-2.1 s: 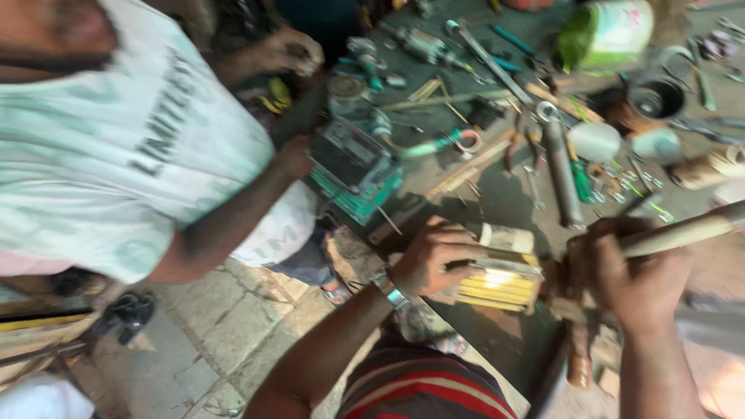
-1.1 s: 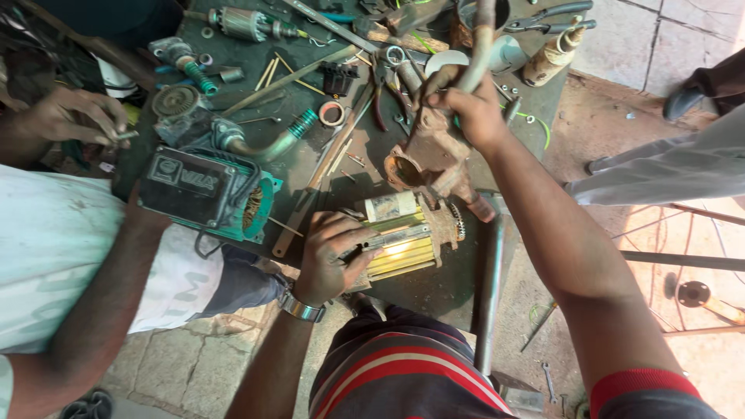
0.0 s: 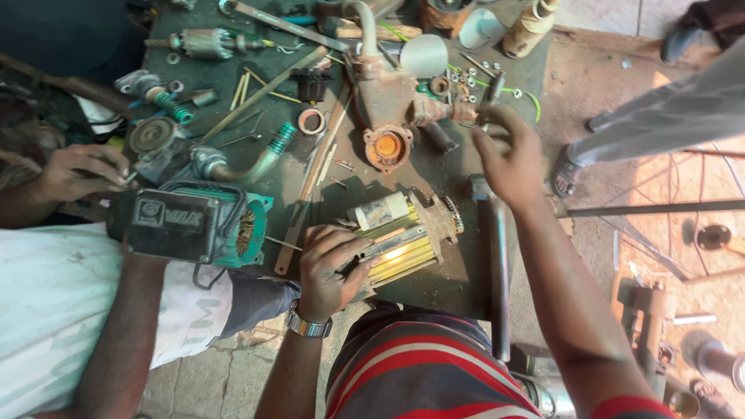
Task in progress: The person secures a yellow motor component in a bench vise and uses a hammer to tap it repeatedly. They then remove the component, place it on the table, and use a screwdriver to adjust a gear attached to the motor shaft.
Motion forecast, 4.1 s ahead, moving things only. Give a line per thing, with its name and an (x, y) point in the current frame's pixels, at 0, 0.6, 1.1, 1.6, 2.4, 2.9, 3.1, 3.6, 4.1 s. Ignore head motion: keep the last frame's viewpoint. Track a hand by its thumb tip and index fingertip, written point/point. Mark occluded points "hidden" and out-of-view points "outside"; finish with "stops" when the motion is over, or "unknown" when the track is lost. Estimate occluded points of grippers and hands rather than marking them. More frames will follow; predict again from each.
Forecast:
yellow motor with shaft gear: (393, 242) (400, 240) (396, 255) (388, 254) (379, 251) stops
steel-handled hammer: (496, 239) (493, 230) (487, 197) stops
left hand: (376, 260)/(368, 243) (415, 247)/(406, 228) (392, 257)/(389, 240) (353, 243)/(342, 215) (334, 251)/(325, 205) stops
right hand: (478, 136)/(482, 114) (481, 267)/(508, 238) (460, 267)/(465, 219) (449, 273)/(451, 229) (449, 247)/(450, 224) (451, 222)/(447, 219) (464, 228)/(458, 216) (455, 232)/(453, 225) (454, 242)/(449, 225)

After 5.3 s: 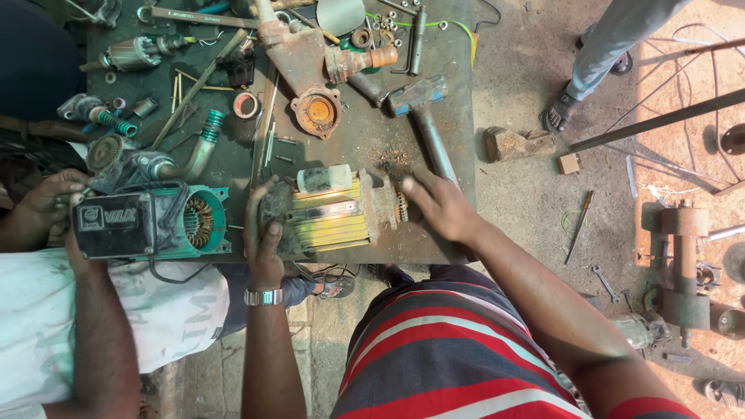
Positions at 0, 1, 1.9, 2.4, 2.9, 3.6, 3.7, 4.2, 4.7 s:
left hand: (275, 225)/(267, 184) (270, 226)/(265, 186) (276, 225)/(269, 185) (263, 183)/(253, 159) (267, 215)/(261, 184) (277, 224)/(270, 183) (276, 224)/(270, 183) (276, 224)/(270, 182) (286, 218)/(262, 189)
right hand: (400, 183)/(402, 171) (395, 206)/(401, 183) (409, 197)/(411, 175) (394, 190)/(397, 190) (401, 181)/(397, 191) (407, 198)/(413, 192) (409, 222)/(409, 181) (409, 209)/(409, 173) (417, 196)/(420, 186)

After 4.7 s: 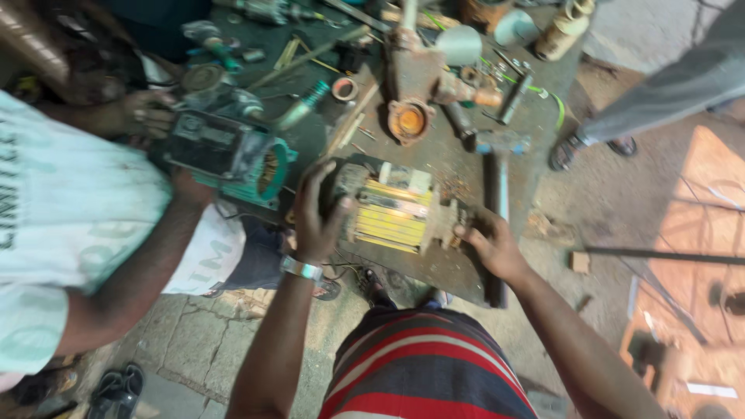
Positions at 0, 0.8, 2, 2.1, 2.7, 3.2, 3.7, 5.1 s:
left hand: (346, 199)/(332, 165) (454, 252)/(452, 248) (395, 187)/(383, 177) (394, 188)/(380, 188) (395, 193)/(378, 195) (393, 192)/(377, 192) (393, 190)/(377, 194) (352, 174)/(358, 165)
right hand: (459, 229)/(462, 222) (473, 232)/(473, 208) (453, 238)/(460, 211) (454, 227)/(459, 217) (456, 241)/(465, 208) (463, 222)/(461, 220) (468, 219)/(464, 225) (461, 235)/(465, 213)

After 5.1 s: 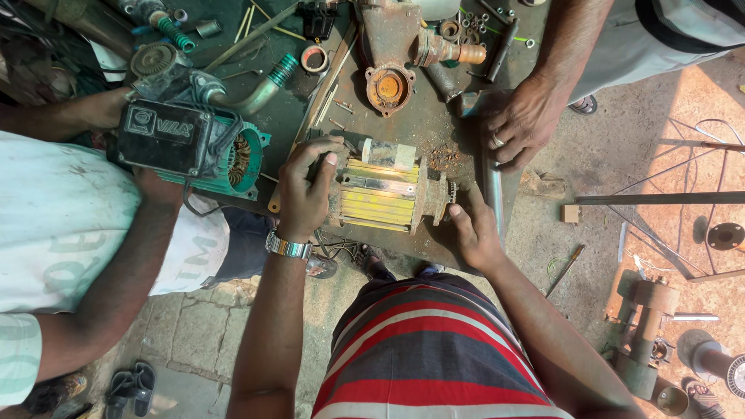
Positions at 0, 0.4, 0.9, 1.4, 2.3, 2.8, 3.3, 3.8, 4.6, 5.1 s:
right hand: (454, 207)/(456, 183) (459, 194)/(452, 191) (460, 188)/(468, 184) (453, 200)/(463, 179) (467, 187)/(457, 203) (444, 220)/(458, 187) (449, 222)/(460, 177) (447, 197)/(452, 198) (445, 214)/(450, 197) (446, 223)/(456, 180)

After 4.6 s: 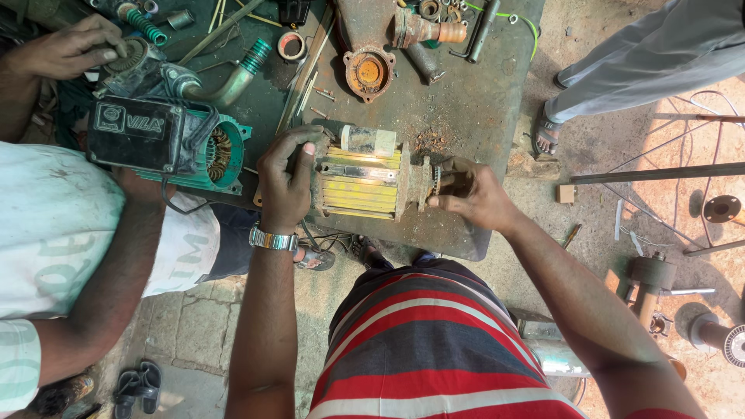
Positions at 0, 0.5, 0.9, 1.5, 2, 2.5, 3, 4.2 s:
left hand: (310, 142)/(317, 132) (310, 143)/(317, 135) (311, 143)/(318, 134) (314, 143)/(320, 133) (313, 143)/(319, 136) (311, 141)/(318, 134) (311, 142)/(318, 133) (321, 153)/(318, 138)
right hand: (433, 200)/(439, 181) (434, 209)/(443, 164) (444, 172)/(443, 190) (444, 176)/(448, 180) (433, 203)/(445, 164) (437, 190)/(441, 169) (441, 184)/(440, 169) (479, 39)/(478, 42)

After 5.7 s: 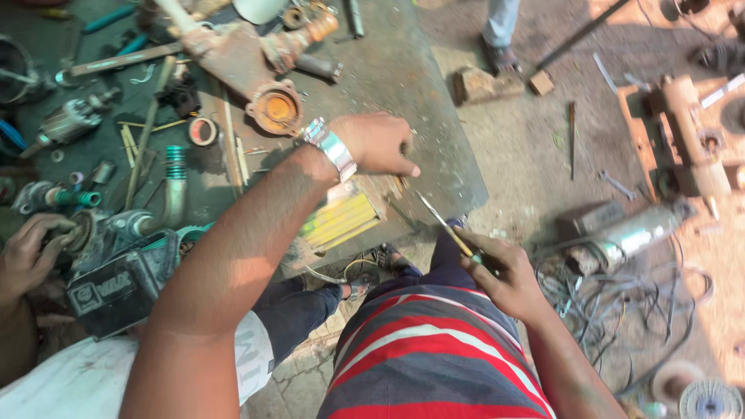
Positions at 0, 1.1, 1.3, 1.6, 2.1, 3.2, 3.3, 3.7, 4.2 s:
green-handled screwdriver: (458, 241) (406, 253) (403, 256) (397, 256) (418, 261) (402, 253) (403, 251) (397, 249) (453, 266)
left hand: (413, 174)/(396, 153) (406, 186)/(394, 169) (407, 187)/(396, 167) (406, 188)/(396, 164) (402, 186)/(393, 149) (401, 172)/(400, 152) (401, 175)/(397, 150) (402, 179)/(393, 157) (401, 187)/(399, 132)
right hand: (466, 264)/(460, 232) (399, 267)/(404, 229) (399, 268)/(405, 230) (390, 266)/(402, 227) (413, 272)/(415, 231) (401, 254)/(401, 216) (401, 252)/(400, 216) (395, 255)/(401, 218) (450, 268)/(450, 231)

